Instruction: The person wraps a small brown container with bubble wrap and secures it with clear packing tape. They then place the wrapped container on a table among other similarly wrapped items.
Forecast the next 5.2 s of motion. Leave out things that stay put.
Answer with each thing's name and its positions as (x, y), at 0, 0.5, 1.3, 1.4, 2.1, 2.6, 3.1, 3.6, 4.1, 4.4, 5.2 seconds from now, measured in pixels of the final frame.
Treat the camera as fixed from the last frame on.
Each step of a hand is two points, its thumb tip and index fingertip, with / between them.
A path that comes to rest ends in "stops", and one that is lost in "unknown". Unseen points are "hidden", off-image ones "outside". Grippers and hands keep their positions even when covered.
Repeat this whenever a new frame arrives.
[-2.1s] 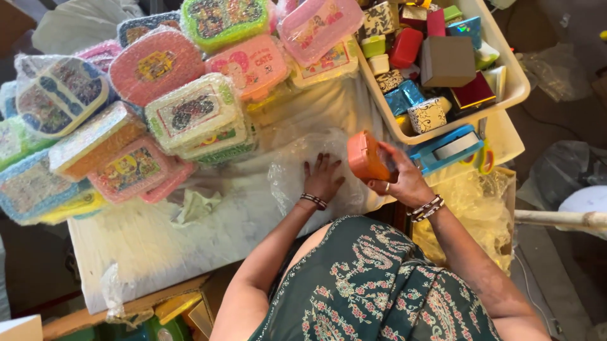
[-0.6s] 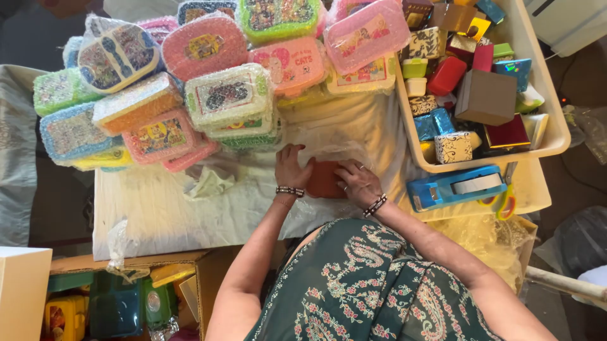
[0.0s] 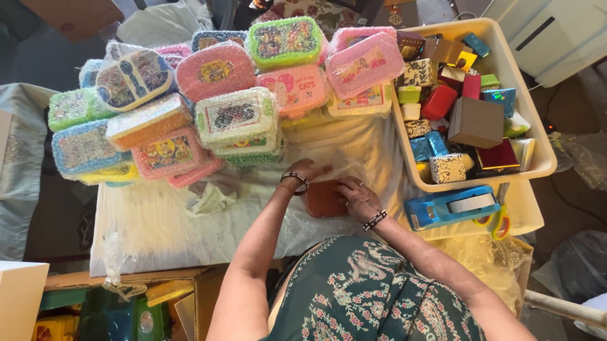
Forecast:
small brown container: (326, 199) (332, 203) (334, 200) (334, 199) (335, 195) (336, 198) (338, 196) (331, 195) (327, 195) (327, 194) (339, 195)
clear bubble wrap sheet: (327, 182) (334, 189) (326, 193) (326, 193) (330, 191) (331, 192) (333, 192) (329, 192) (323, 193) (321, 194) (336, 194)
left hand: (330, 168)/(311, 163) (326, 193)/(328, 192) (320, 215)/(326, 203) (320, 214)/(326, 203) (330, 222)/(332, 208) (330, 221)/(330, 217) (335, 209)/(333, 201) (319, 232)/(315, 206) (314, 224)/(317, 216) (305, 205)/(301, 204) (340, 202)/(336, 182)
right hand: (342, 201)/(337, 189) (344, 202)/(339, 191) (347, 191)/(346, 161) (348, 192)/(343, 177) (348, 208)/(335, 185) (357, 212)/(337, 187) (344, 217)/(338, 186) (347, 206)/(336, 188) stops

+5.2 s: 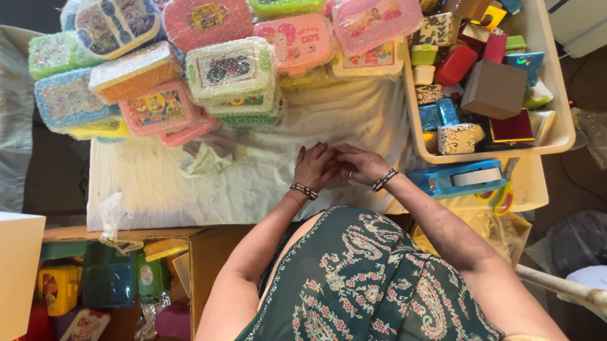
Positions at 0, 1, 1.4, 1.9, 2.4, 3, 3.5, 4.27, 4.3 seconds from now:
clear bubble wrap sheet: (332, 162) (342, 160) (342, 159) (343, 159) (337, 161) (345, 159) stops
left hand: (337, 171)/(334, 150) (335, 169)/(334, 159) stops
right hand: (341, 173)/(334, 157) (363, 157)/(362, 153) (362, 153)/(365, 151) (367, 151)/(367, 149) (348, 164)/(342, 157) (413, 157)/(415, 156) (442, 186)/(446, 192) (431, 201)/(453, 187) (433, 204)/(456, 191)

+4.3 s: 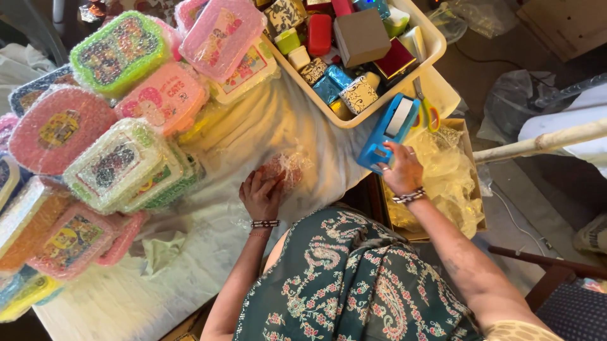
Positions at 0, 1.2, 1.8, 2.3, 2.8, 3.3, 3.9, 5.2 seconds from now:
blue tape dispenser: (390, 133) (396, 132) (364, 166) (291, 122) (290, 124) (301, 126) stops
right hand: (378, 165)/(387, 143) (381, 155)/(411, 145) (391, 166)/(397, 149) (297, 137)/(311, 113) (307, 139)/(318, 112) (309, 122)/(320, 120) (326, 124)/(328, 127) (335, 143)/(338, 148)

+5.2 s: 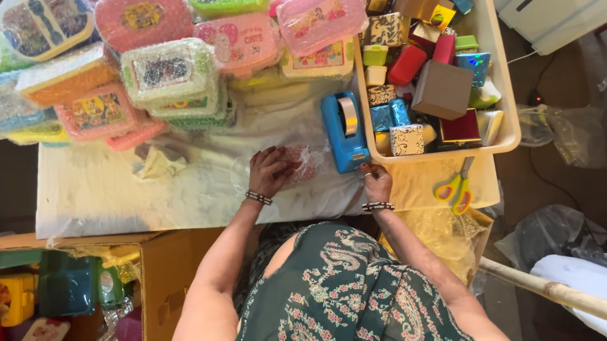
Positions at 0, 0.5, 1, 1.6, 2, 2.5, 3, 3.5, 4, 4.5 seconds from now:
small brown container: (296, 163) (298, 161) (290, 162) (292, 163) (295, 163) (287, 162) (283, 164) (284, 164) (287, 164) (279, 163)
clear bubble wrap sheet: (299, 163) (301, 161) (294, 160) (298, 163) (301, 162) (287, 162) (281, 164) (283, 163) (286, 163) (279, 163)
left hand: (290, 172)/(288, 166) (294, 169)/(289, 160) (290, 168)/(288, 152) (290, 170)/(288, 161) (290, 169)/(290, 159) (286, 168)/(283, 147) (251, 173)/(248, 168) (273, 179)/(269, 174) (275, 179)/(266, 145) (274, 177)/(265, 150)
right hand: (363, 163)/(363, 169) (338, 171)/(337, 176) (304, 157)/(308, 160) (314, 176)/(316, 182) (313, 176)/(320, 180) (297, 174)/(289, 152) (299, 176)/(292, 158) (298, 176)/(292, 158) (300, 177)/(293, 161) (282, 187)/(273, 148)

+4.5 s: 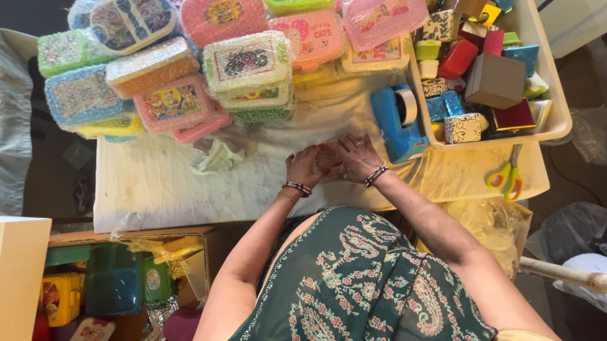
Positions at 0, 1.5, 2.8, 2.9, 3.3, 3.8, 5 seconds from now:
small brown container: (333, 158) (332, 147) (345, 143) stops
clear bubble wrap sheet: (333, 158) (332, 147) (348, 143) stops
left hand: (327, 173)/(318, 147) (331, 167)/(324, 155) (327, 166)/(327, 158) (326, 166)/(327, 158) (325, 165)/(328, 158) (324, 165)/(324, 157) (325, 154)/(328, 150)
right hand: (338, 181)/(330, 143) (342, 169)/(326, 135) (419, 135)/(418, 138) (415, 134)/(415, 141) (428, 133)/(424, 143) (417, 157)/(416, 162) (338, 161)/(336, 164)

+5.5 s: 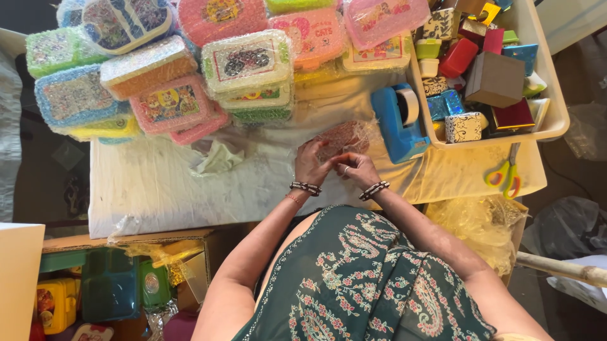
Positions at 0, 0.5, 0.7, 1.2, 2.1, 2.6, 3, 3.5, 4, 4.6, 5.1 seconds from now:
left hand: (338, 159)/(328, 147) (341, 166)/(338, 164) (342, 170)/(339, 168) (337, 161)/(335, 159) (330, 150)/(327, 146) (328, 153)/(314, 135) (324, 151)/(309, 138) (322, 160)/(312, 144) (318, 174)/(310, 156) (322, 188)/(326, 174) (336, 158)/(331, 156)
right hand: (340, 167)/(336, 162) (347, 166)/(340, 154) (353, 167)/(340, 153) (346, 170)/(341, 153) (337, 161)/(340, 157) (342, 166)/(344, 161) (346, 168)/(351, 156) (352, 156)/(359, 145) (364, 180)/(358, 164) (352, 182)/(346, 173) (349, 158)/(353, 156)

